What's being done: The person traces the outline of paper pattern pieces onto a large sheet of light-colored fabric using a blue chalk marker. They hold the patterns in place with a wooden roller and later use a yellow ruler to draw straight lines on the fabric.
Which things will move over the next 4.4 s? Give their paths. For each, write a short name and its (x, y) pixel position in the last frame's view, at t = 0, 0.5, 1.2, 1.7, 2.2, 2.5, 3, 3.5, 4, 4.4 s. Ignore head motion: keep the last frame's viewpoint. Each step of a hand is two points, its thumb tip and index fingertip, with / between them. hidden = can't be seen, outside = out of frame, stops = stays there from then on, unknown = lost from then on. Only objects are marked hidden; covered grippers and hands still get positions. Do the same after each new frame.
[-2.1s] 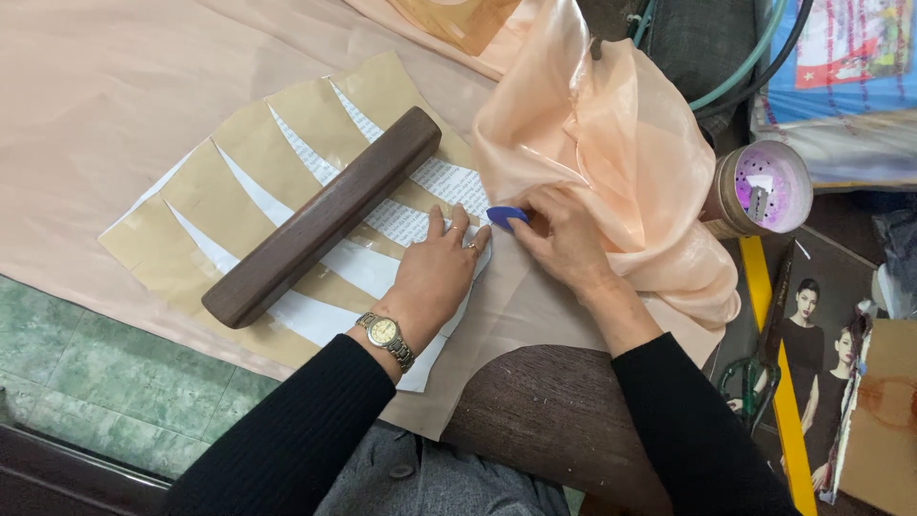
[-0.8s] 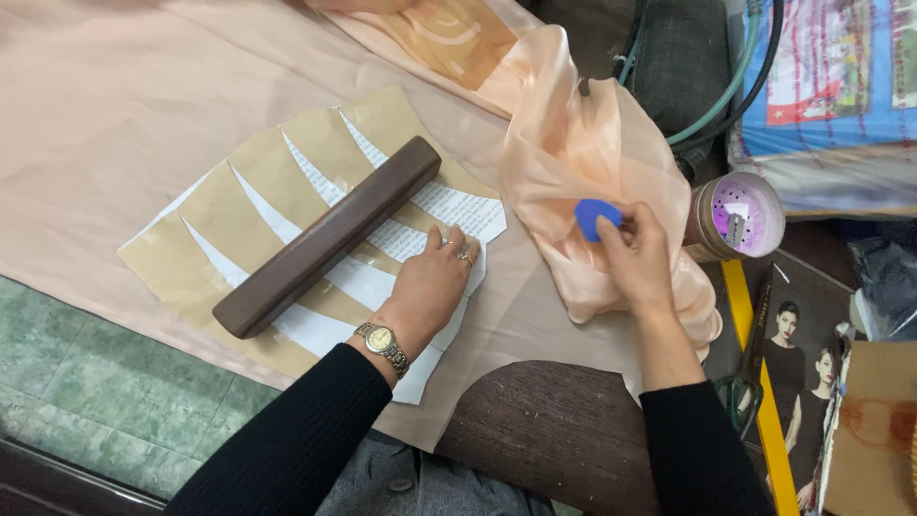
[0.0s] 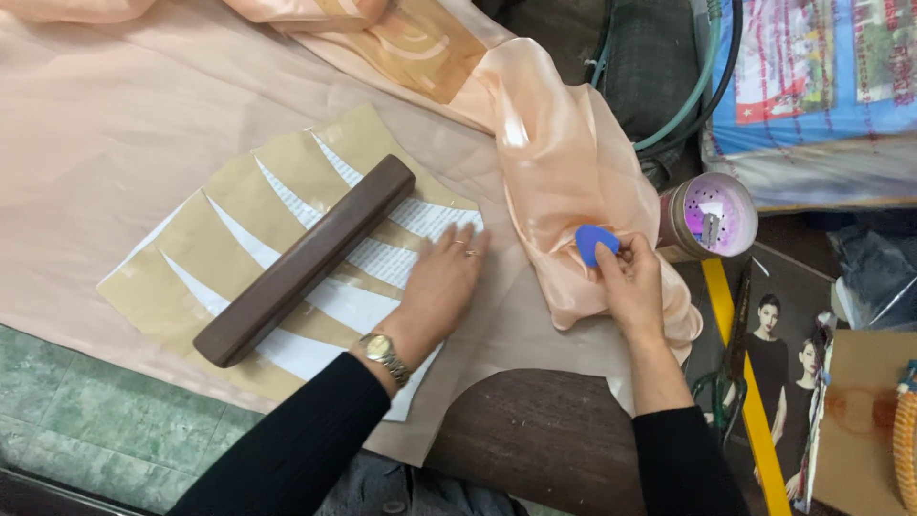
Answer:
blue tailor's chalk: (596, 245) (491, 196) (494, 194) (490, 200) (488, 201) (517, 205) (527, 254) (514, 321) stops
bunched peach satin fabric: (580, 186) (581, 177) (571, 157) (577, 177) stops
left hand: (466, 272)/(483, 234) (536, 281)/(539, 261) (457, 249)/(467, 222) (461, 248)/(478, 217) (461, 252)/(478, 219) (458, 252)/(476, 218) (407, 267)/(434, 216) (372, 356)/(381, 323) (394, 364)/(403, 330) (412, 355)/(421, 322)
right hand: (601, 244)/(608, 243) (493, 193)/(497, 182) (498, 199)/(499, 191) (494, 203)/(493, 195) (492, 205)/(491, 196) (517, 211)/(520, 202) (532, 261)/(538, 254) (520, 326)/(525, 323) (517, 335)/(520, 331) (521, 332)/(522, 330)

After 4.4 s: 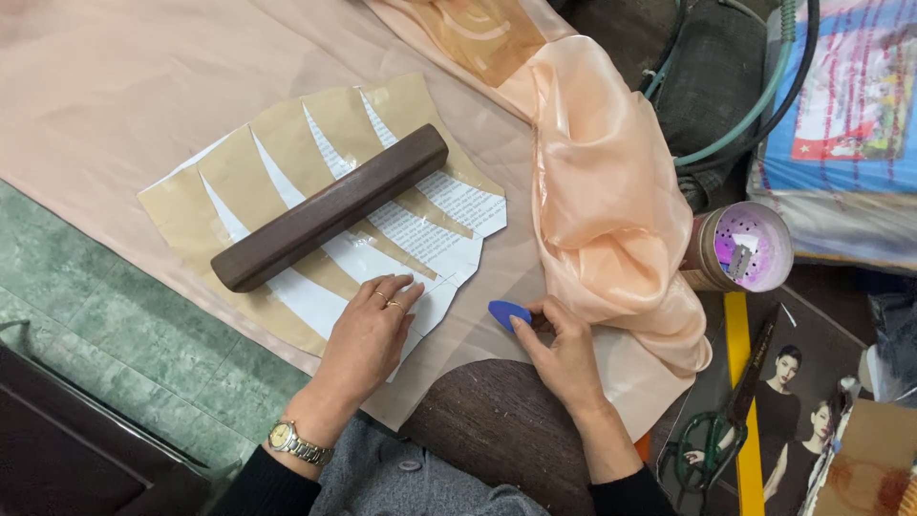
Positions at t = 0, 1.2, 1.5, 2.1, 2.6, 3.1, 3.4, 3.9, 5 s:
blue tailor's chalk: (510, 314) (541, 286) (544, 303) (530, 315) (523, 315) (517, 316) (515, 313) stops
left hand: (405, 318)/(420, 289) (419, 276)/(444, 250) (421, 277)/(446, 253) (421, 277)/(448, 253) (420, 274)/(450, 251) (417, 275)/(453, 250) (418, 275)/(454, 250) (418, 274)/(454, 247) (421, 267)/(456, 246)
right hand: (516, 319)/(518, 317) (544, 294)/(550, 291) (547, 313)/(553, 307) (531, 322)/(538, 316) (524, 322)/(529, 319) (519, 324)/(524, 319) (516, 321)/(521, 317) stops

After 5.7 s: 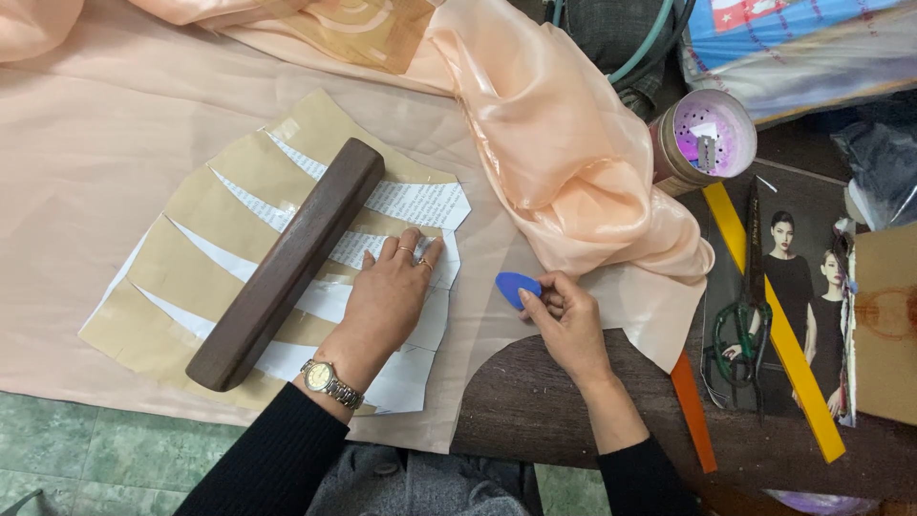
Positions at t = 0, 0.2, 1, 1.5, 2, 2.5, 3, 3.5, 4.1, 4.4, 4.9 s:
blue tailor's chalk: (517, 288) (519, 290) (521, 295) (524, 297) (528, 313) stops
left hand: (406, 287)/(434, 245) (404, 287)/(434, 246) (413, 290)/(432, 246) (416, 290)/(434, 244) (417, 291)/(433, 244) (413, 291)/(430, 247) (385, 277)/(422, 246) (389, 276)/(422, 247) stops
right hand: (523, 295)/(525, 291) (524, 297)/(525, 291) (526, 301)/(528, 293) (527, 304)/(531, 295) (534, 317)/(537, 310) (536, 319)/(539, 315) stops

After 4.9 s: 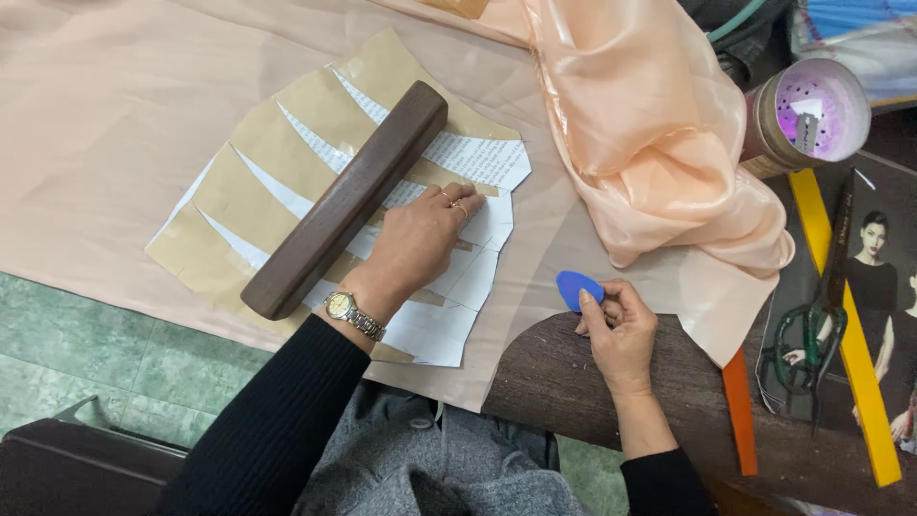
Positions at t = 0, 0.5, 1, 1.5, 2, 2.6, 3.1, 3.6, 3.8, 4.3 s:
left hand: (444, 235)/(478, 200) (447, 233)/(478, 200) (449, 237)/(476, 203) (448, 233)/(478, 204) (448, 235)/(479, 204) (451, 242)/(475, 206) (443, 246)/(465, 207) (416, 333)/(423, 307) (431, 340)/(440, 311) (429, 332)/(447, 308)

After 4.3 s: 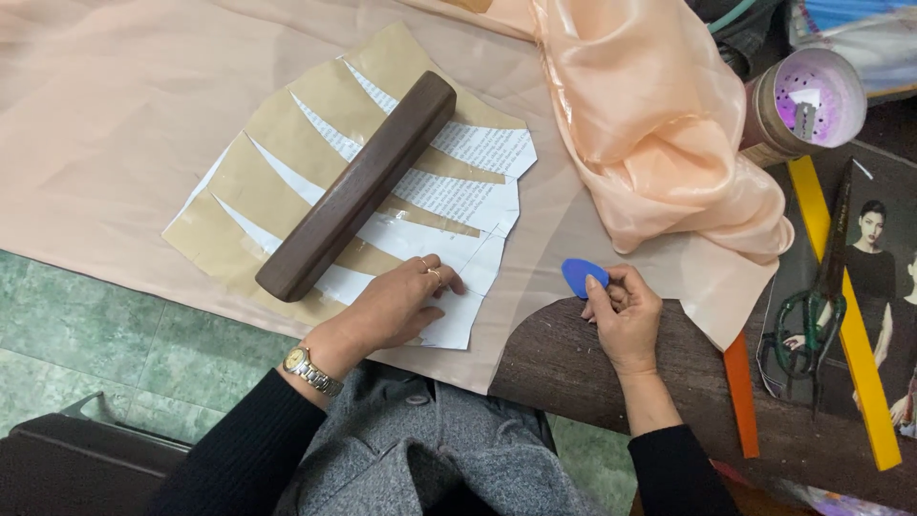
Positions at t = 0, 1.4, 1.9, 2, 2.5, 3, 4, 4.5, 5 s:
blue tailor's chalk: (583, 277) (694, 273) (896, 325) (908, 328) (913, 318) outside outside outside (729, 289)
yellow ruler: (845, 304) (845, 304) (845, 304) (845, 304) (845, 304) (838, 293) (914, 341) outside (657, 301)
green-handled scissors: (827, 282) (827, 282) (827, 282) (827, 282) (837, 277) (801, 276) (805, 305) stops
left hand: (437, 314)/(455, 291) (465, 290)/(478, 267) (707, 351)/(717, 338) (777, 377)/(786, 360) (820, 295)/(825, 269) (819, 315)/(812, 279) outside outside (633, 277)/(608, 220)
right hand: (592, 280)/(594, 279) (701, 281)/(707, 284) (908, 335)/(909, 341) outside outside (916, 315)/outside outside outside (753, 278)/(742, 276)

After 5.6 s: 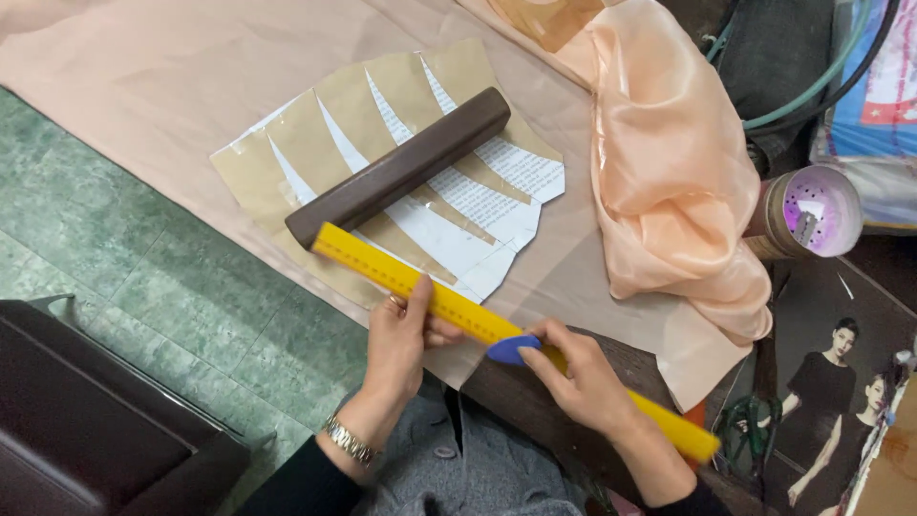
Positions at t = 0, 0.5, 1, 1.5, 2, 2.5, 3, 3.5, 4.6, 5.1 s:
blue tailor's chalk: (513, 350) (555, 339) (546, 209) (516, 261) (504, 384) (497, 402) (512, 324) (494, 312) (521, 264) (516, 262)
yellow ruler: (510, 340) (564, 339) (526, 129) (425, 146) (495, 367) (493, 391) (493, 393) (488, 389) (540, 364) (542, 360)
left hand: (424, 280)/(449, 298) (433, 295)/(416, 332) (464, 263)/(454, 270) (559, 341)/(562, 329) (389, 323)/(389, 326) (402, 336)/(393, 334) (401, 331)/(396, 334) (402, 331)/(397, 334) (439, 297)/(440, 302) (444, 299)/(447, 304)
right hand: (524, 351)/(525, 348) (565, 339)/(567, 335) (560, 209)/(561, 195) (529, 258)/(535, 254) (511, 383)/(511, 381) (505, 400)/(507, 403) (526, 324)/(525, 322) (505, 308)/(505, 308) (529, 261)/(529, 259) (523, 261)/(525, 260)

